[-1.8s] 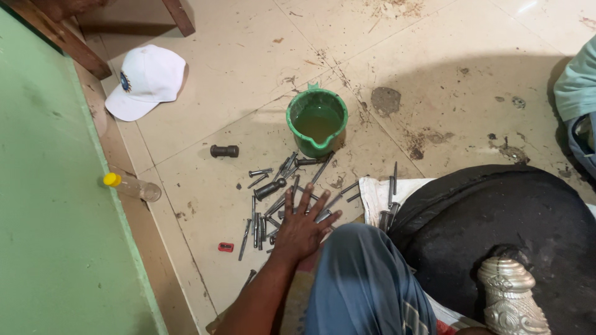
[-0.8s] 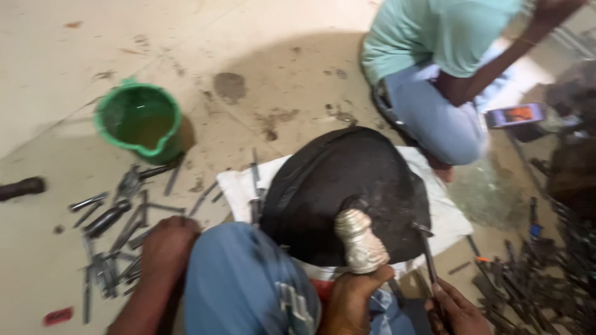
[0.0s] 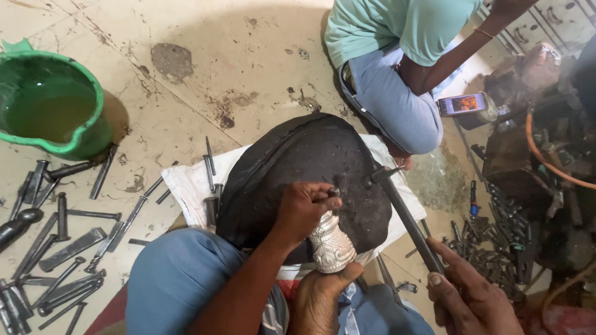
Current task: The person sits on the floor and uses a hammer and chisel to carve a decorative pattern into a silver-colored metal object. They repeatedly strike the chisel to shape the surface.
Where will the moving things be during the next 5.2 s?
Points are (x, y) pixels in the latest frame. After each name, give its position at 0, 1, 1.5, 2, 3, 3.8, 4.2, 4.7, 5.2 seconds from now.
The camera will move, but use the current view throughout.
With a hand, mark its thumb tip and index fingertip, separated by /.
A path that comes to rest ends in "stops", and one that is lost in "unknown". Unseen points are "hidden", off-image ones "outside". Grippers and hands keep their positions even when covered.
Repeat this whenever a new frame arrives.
metal hammer with dark handle: (410, 223) (395, 170) (526, 63) (369, 143) (365, 133) (428, 71) (445, 60) (355, 143) (481, 52)
small steel chisel: (332, 195) (328, 164) (319, 150) (316, 145) (311, 132) (303, 136) (295, 137) (294, 136) (301, 126)
left hand: (339, 201)/(336, 191) (330, 166)/(333, 156) (321, 154)/(324, 148) (320, 149)/(325, 143) (313, 136)/(321, 130) (307, 138)/(315, 131) (301, 141)/(305, 131) (298, 141)/(303, 127) (307, 134)/(311, 122)
right hand: (434, 275)/(434, 246) (436, 216)/(429, 184) (498, 154)/(502, 129) (430, 184)/(420, 150) (425, 188)/(414, 156) (454, 169)/(445, 141) (451, 179)/(443, 141) (425, 219)/(411, 175) (460, 189)/(465, 154)

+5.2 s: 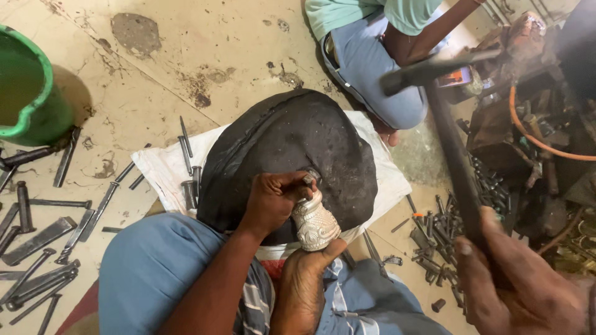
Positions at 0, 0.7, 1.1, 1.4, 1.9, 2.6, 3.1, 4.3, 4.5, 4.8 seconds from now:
metal hammer with dark handle: (453, 149) (429, 169) (377, 201) (381, 202) (513, 149) (434, 186) (411, 187) (401, 205) (440, 176) (423, 178)
small steel chisel: (308, 183) (315, 186) (318, 184) (320, 185) (320, 193) (315, 196) (311, 199) (330, 190) (333, 187) (341, 185)
left hand: (314, 190)/(316, 180) (321, 188)/(321, 177) (325, 187)/(322, 175) (324, 190)/(320, 183) (321, 197)/(325, 190) (317, 201)/(323, 193) (314, 202)/(320, 196) (334, 196)/(335, 184) (337, 192)/(337, 182) (348, 190)/(342, 178)
right hand: (436, 256)/(440, 228) (451, 256)/(458, 225) (422, 279)/(419, 242) (437, 268)/(436, 235) (490, 257)/(492, 229) (439, 286)/(436, 250) (465, 301)/(459, 264) (457, 276)/(449, 240) (484, 262)/(484, 227) (483, 257)/(483, 227)

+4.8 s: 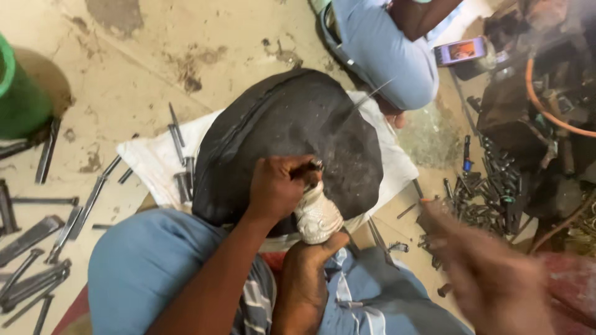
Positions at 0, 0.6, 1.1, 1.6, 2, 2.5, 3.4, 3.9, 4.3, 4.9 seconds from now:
metal hammer with dark handle: (396, 158) (471, 160) (411, 144) (516, 71) (394, 163) (543, 76) (519, 104) (405, 169) (460, 181) (377, 195)
small steel chisel: (315, 168) (320, 148) (332, 146) (335, 153) (335, 156) (333, 163) (327, 172) (322, 176) (281, 148) (296, 160)
left hand: (322, 173)/(316, 161) (330, 154)/(324, 149) (340, 156)/(331, 152) (342, 162)/(336, 155) (341, 166)/(334, 156) (340, 171)/(338, 159) (334, 179)/(334, 173) (328, 186)/(331, 181) (298, 158)/(299, 153) (303, 155)/(312, 160)
right hand: (452, 237)/(454, 208) (460, 233)/(486, 186) (440, 187)/(434, 160) (516, 142)/(514, 105) (477, 172)/(468, 162) (515, 177)/(501, 165) (497, 213)/(501, 170) (487, 223)/(490, 191) (442, 237)/(446, 211) (349, 224)/(361, 221)

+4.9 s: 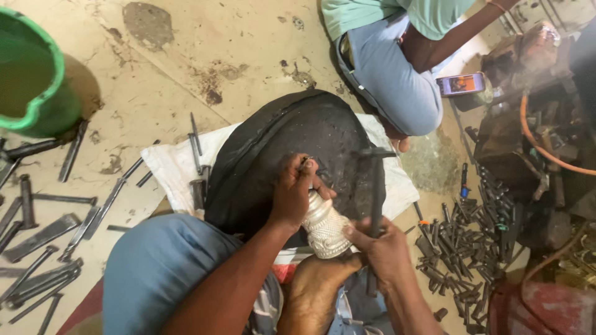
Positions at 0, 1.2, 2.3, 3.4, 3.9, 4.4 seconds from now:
metal hammer with dark handle: (376, 205) (398, 190) (428, 176) (335, 223) (326, 238) (373, 193)
small steel chisel: (306, 166) (313, 191) (299, 200) (289, 210) (280, 215) (262, 191)
engraved silver ornament: (325, 226) (313, 226) (313, 226) (313, 226) (313, 226) (308, 213)
left hand: (313, 161)/(320, 167) (317, 197)/(317, 188) (301, 204)/(304, 194) (294, 214)/(297, 202) (288, 214)/(294, 198) (267, 192)/(271, 188)
right hand: (349, 230)/(360, 228) (435, 268)/(439, 222) (428, 266)/(420, 231) (396, 295)/(381, 249) (388, 292)/(378, 261) (358, 211)/(353, 199)

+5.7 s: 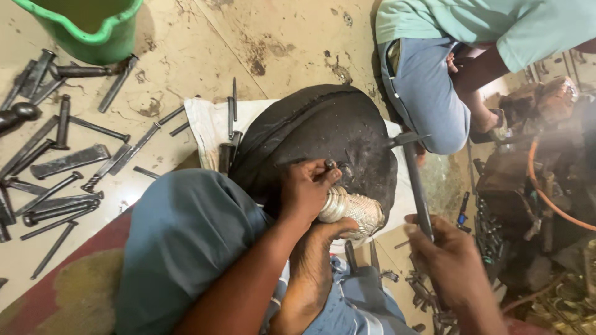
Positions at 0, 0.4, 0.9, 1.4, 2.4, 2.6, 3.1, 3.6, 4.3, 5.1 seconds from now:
metal hammer with dark handle: (418, 195) (400, 173) (471, 94) (379, 191) (423, 209) (367, 222) (365, 240) (403, 193) (393, 193) (414, 134)
small steel chisel: (329, 167) (327, 171) (324, 175) (324, 183) (321, 196) (319, 198) (312, 207) (290, 190) (303, 158) (325, 166)
engraved silver ornament: (351, 210) (351, 210) (351, 210) (351, 210) (351, 210) (351, 210) (351, 210) (337, 214) stops
left hand: (339, 172)/(334, 167) (334, 176)/(329, 169) (332, 182)/(330, 175) (328, 187)/(328, 180) (322, 197)/(328, 190) (321, 201)/(325, 195) (318, 209)/(325, 195) (300, 192)/(298, 189) (314, 166)/(314, 161) (326, 171)/(329, 172)
right hand: (404, 231)/(401, 229) (441, 233)/(438, 196) (466, 205)/(454, 177) (433, 262)/(420, 228) (448, 282)/(442, 242) (430, 304)/(419, 258) (428, 315)/(423, 281) (384, 210)/(376, 205) (378, 228)/(377, 217) (456, 189)/(447, 184)

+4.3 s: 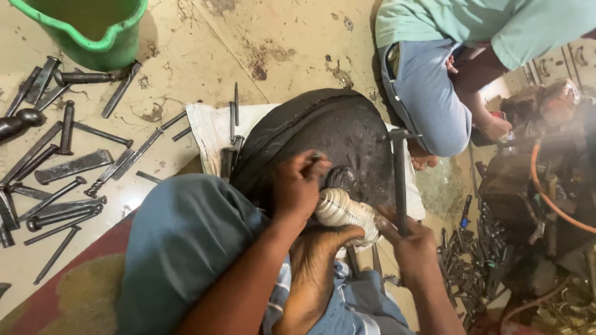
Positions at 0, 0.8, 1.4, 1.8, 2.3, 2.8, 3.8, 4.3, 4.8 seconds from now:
metal hammer with dark handle: (400, 191) (420, 134) (484, 71) (465, 100) (440, 136) (387, 196) (470, 186) (398, 176) (408, 183)
small steel chisel: (315, 158) (335, 166) (332, 170) (332, 172) (330, 174) (328, 180) (300, 178) (300, 180) (302, 169)
left hand: (325, 166)/(324, 161) (336, 170)/(338, 171) (336, 177)/(340, 173) (335, 177)/(340, 172) (333, 181)/(339, 176) (329, 186)/(338, 180) (306, 182)/(313, 176) (305, 184)/(308, 182) (309, 175)/(306, 169)
right hand: (386, 224)/(385, 213) (461, 186)/(453, 181) (459, 215)/(452, 202) (457, 229)/(435, 200) (477, 234)/(470, 200) (464, 274)/(456, 224) (462, 259)/(467, 226) (366, 212)/(364, 202) (379, 232)/(380, 220)

